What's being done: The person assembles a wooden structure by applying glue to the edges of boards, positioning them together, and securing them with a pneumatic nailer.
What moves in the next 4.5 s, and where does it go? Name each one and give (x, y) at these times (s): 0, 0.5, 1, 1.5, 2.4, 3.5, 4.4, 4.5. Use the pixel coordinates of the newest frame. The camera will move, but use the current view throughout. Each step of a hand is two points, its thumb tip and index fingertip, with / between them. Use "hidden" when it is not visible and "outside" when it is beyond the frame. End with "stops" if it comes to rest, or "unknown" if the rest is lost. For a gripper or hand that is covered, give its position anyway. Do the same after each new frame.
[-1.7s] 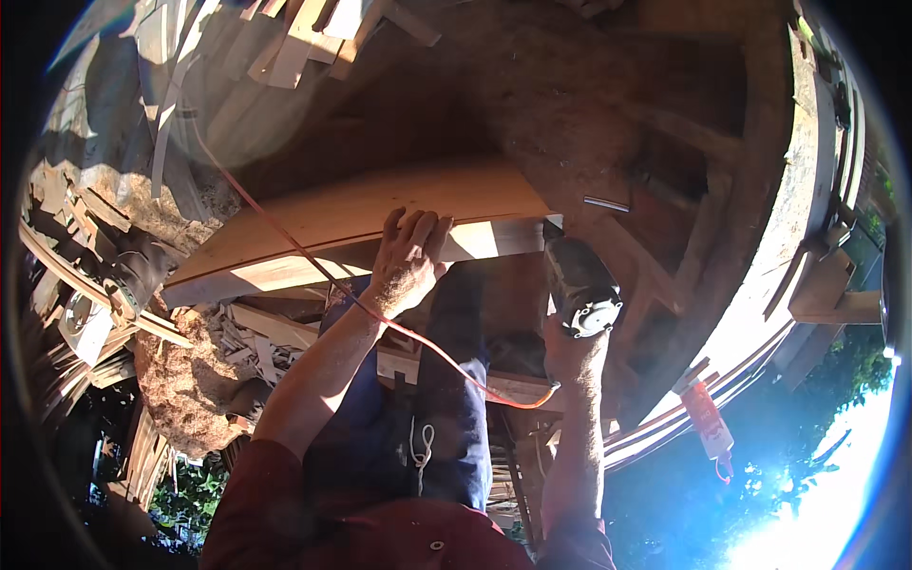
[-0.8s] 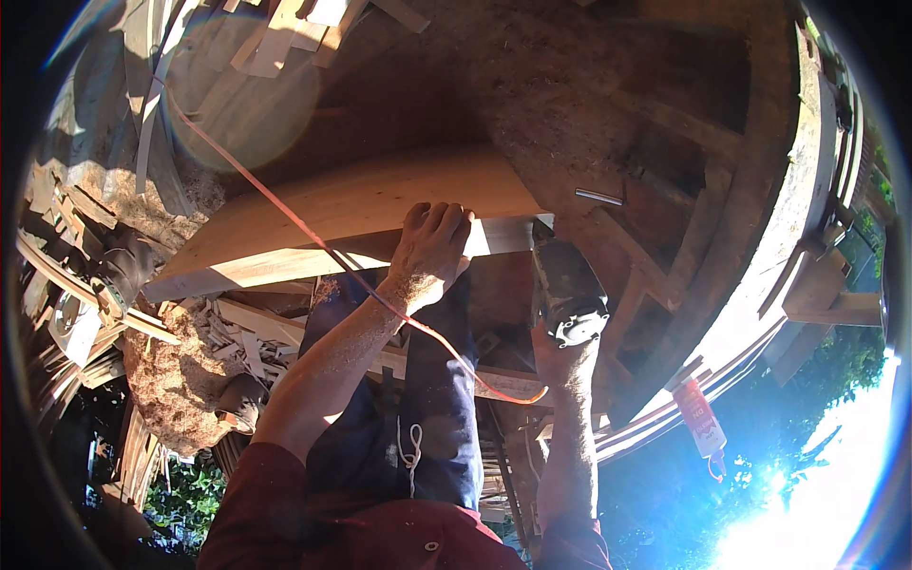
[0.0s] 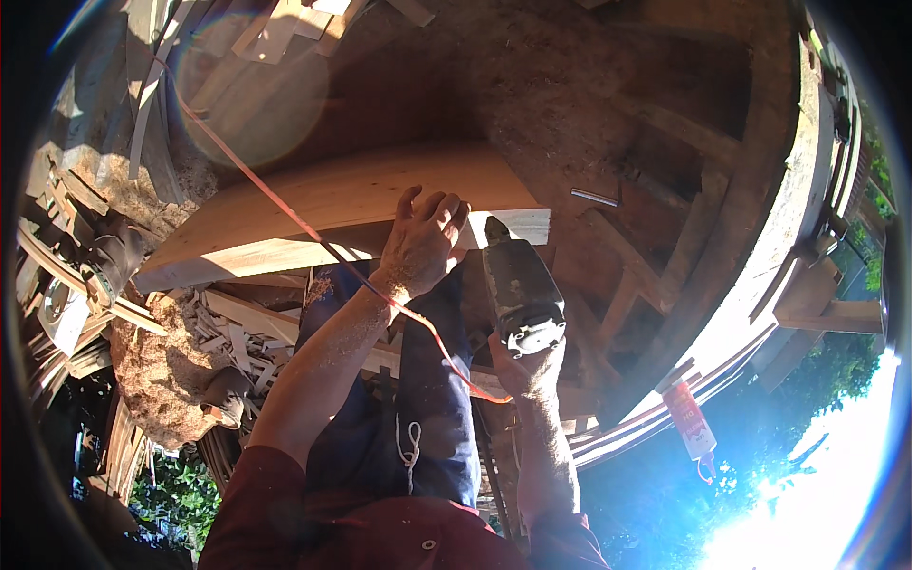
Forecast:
curved wooden board assembly: (356, 214) (354, 212) (355, 212) (330, 213) (321, 206) (317, 206) stops
left hand: (457, 256)/(467, 206) (459, 254)/(466, 215) (459, 254)/(467, 215) (444, 254)/(449, 206) (342, 224)/(334, 201) (348, 243)/(343, 213) (351, 239)/(349, 211) (351, 237)/(350, 209)
right hand: (494, 330)/(511, 316) (494, 327)/(511, 311) (491, 330)/(510, 316) (507, 325)/(529, 297) unknown

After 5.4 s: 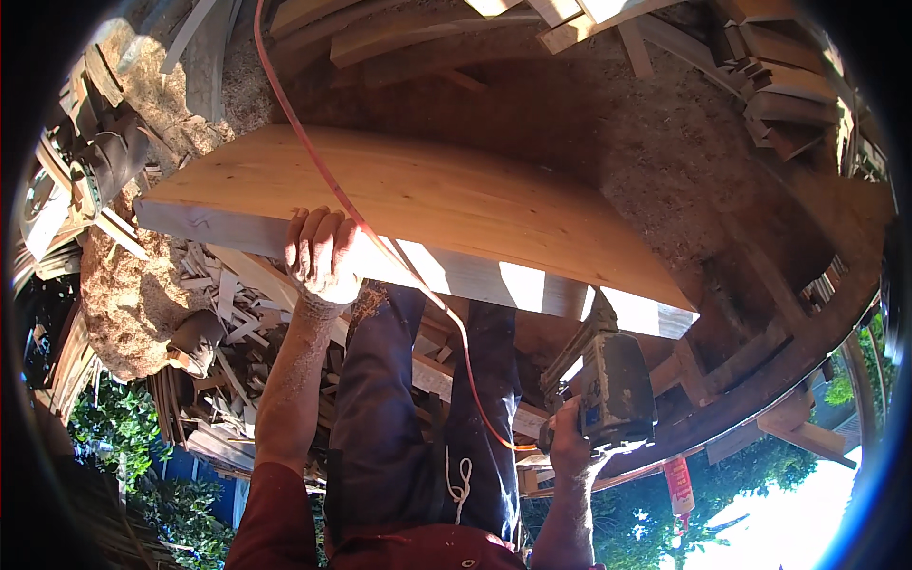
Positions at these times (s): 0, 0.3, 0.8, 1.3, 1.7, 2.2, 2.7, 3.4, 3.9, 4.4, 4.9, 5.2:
pneumatic nailer with orange hose: hidden hidden hidden hidden hidden hidden (480, 360) (455, 369) stops
curved wooden board assembly: (420, 228) (427, 228) (432, 228) (433, 233) (433, 233) (401, 223) (375, 226) (360, 220) stops
left hand: (356, 239)/(352, 217) (367, 245)/(349, 216) (356, 232)/(347, 212) (353, 228)/(346, 212) (350, 234)/(350, 212) (364, 236)/(358, 214) (317, 235)/(313, 206) (325, 246)/(321, 231) (322, 237)/(318, 220) stops

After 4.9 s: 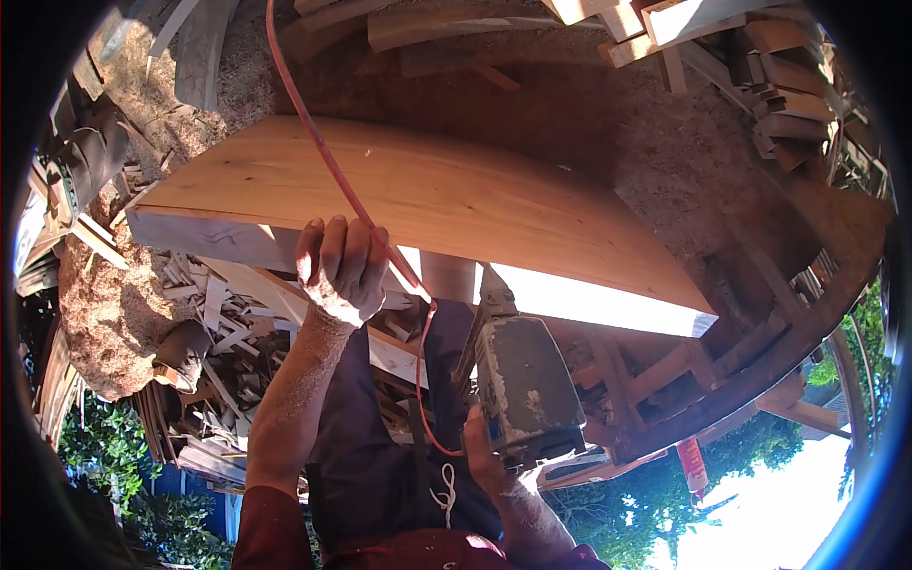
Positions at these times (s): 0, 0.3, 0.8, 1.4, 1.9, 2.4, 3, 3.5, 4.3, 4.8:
pneumatic nailer with orange hose: (524, 382) (524, 379) (526, 380) (526, 362) (450, 417) (817, 498) (483, 338) (487, 317) (391, 335) (364, 313)
curved wooden board assembly: (428, 219) (425, 217) (419, 218) (353, 210) (340, 209) (344, 207) (290, 203) (269, 269) (285, 242) (334, 227)
left hand: (380, 247)/(378, 228) (379, 247)/(378, 227) (383, 252)/(379, 229) (372, 251)/(365, 213) (303, 237)/(304, 195) (303, 238)/(300, 197) (331, 259)/(315, 208) (291, 278)/(227, 285) (332, 271)/(330, 261) (344, 225)/(335, 216)
right hand: (480, 419)/(477, 405) (485, 421)/(482, 407) (493, 420)/(492, 408) (469, 398)/(468, 402) (394, 441)/(389, 447) (792, 501)/(808, 450) (545, 371)/(465, 318) (548, 342)/(470, 304) (424, 365)/(383, 338) (382, 333)/(346, 305)

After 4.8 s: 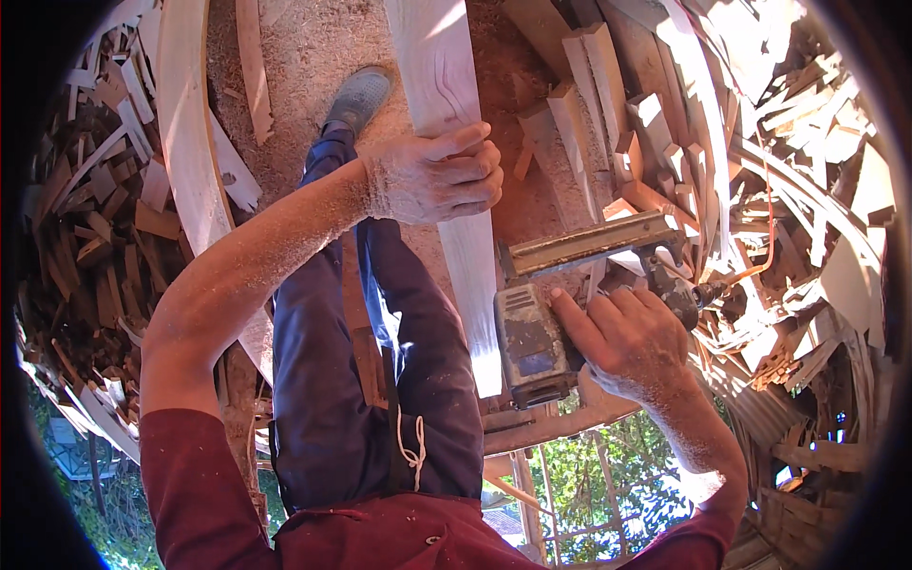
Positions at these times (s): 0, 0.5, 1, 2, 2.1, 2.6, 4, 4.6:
pneumatic nailer with orange hose: (559, 302) (552, 294) (558, 288) (557, 278) (557, 276) (553, 274) (555, 231) (573, 142)
curved wooden board assembly: (453, 164) (456, 161) (464, 160) (452, 77) (454, 78) (456, 72) (445, 82) (444, 67)
left hand: (458, 171)/(480, 170) (454, 159)/(478, 164) (481, 175)/(496, 171) (419, 54)/(457, 43) (419, 56)/(457, 42) (436, 65)/(470, 47) (444, 55)/(472, 47) outside
right hand: (585, 327)/(569, 296) (578, 317)/(565, 284) (587, 310)/(572, 279) (572, 309)/(578, 292) (572, 309)/(579, 294) (573, 309)/(569, 278) (602, 249)/(603, 237) (621, 170)/(616, 136)

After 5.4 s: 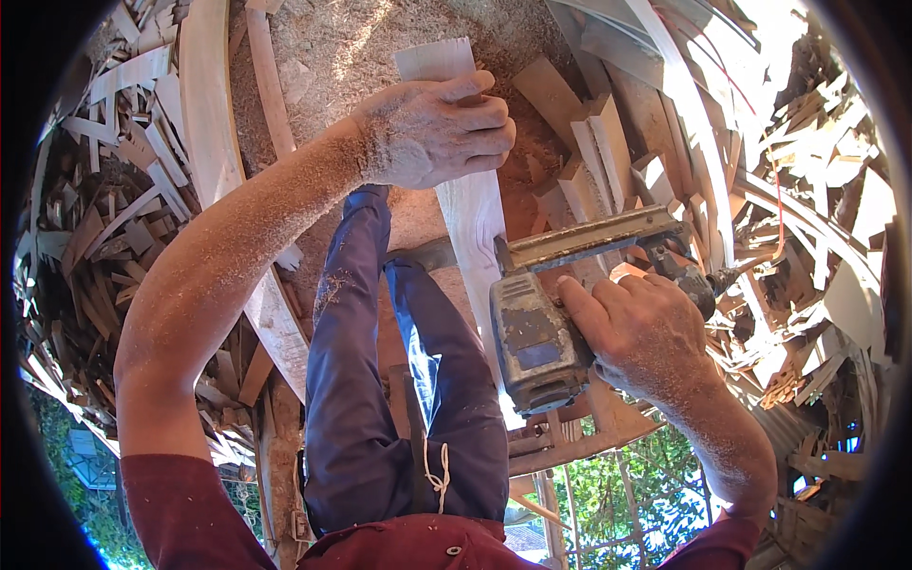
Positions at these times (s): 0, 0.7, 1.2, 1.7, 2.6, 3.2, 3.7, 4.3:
pneumatic nailer with orange hose: (559, 299) (566, 299) (573, 260) (574, 228) (579, 224) (584, 160) (586, 152) (583, 150)
curved wooden board assembly: (473, 221) (481, 220) (476, 210) (471, 205) (467, 217) (461, 217) (456, 216) (453, 217)
left hand: (463, 141)/(490, 131) (473, 127)/(504, 120) (424, 146)/(486, 111) (487, 62)/(470, 62) (487, 56)/(459, 69) stops
right hand: (593, 316)/(584, 285) (599, 315)/(595, 288) (608, 304)/(590, 230) (619, 261)/(588, 186) (612, 240)/(601, 175) (614, 212)/(592, 107) (619, 205)/(589, 99) (605, 212)/(584, 97)

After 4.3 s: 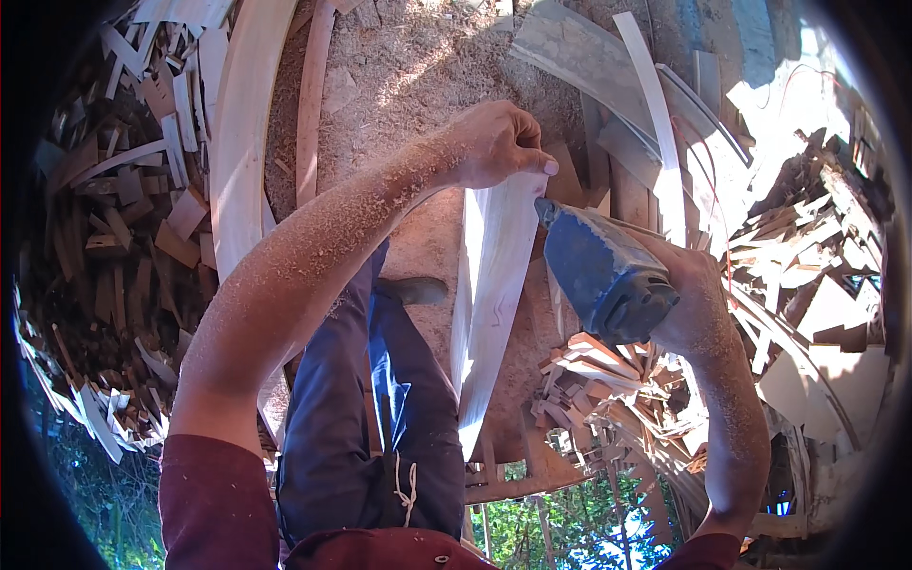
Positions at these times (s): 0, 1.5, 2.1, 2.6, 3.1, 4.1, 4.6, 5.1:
pneumatic nailer with orange hose: (606, 268) (611, 277) (612, 277) (614, 276) (592, 301) (596, 265) (605, 264) (604, 261)
curved wooden board assembly: (489, 285) (490, 286) (491, 287) (494, 286) (504, 299) (495, 292) stops
left hand: (555, 170)/(525, 164) (561, 175)/(530, 167) (562, 171)/(530, 165) (562, 170)/(530, 162) (542, 169)/(519, 169) (513, 243)/(509, 223) stops
right hand: (608, 312)/(618, 231) (618, 310)/(628, 239) (623, 309)/(629, 240) (618, 310)/(628, 247) (601, 335)/(615, 277) (607, 299)/(621, 242) stops

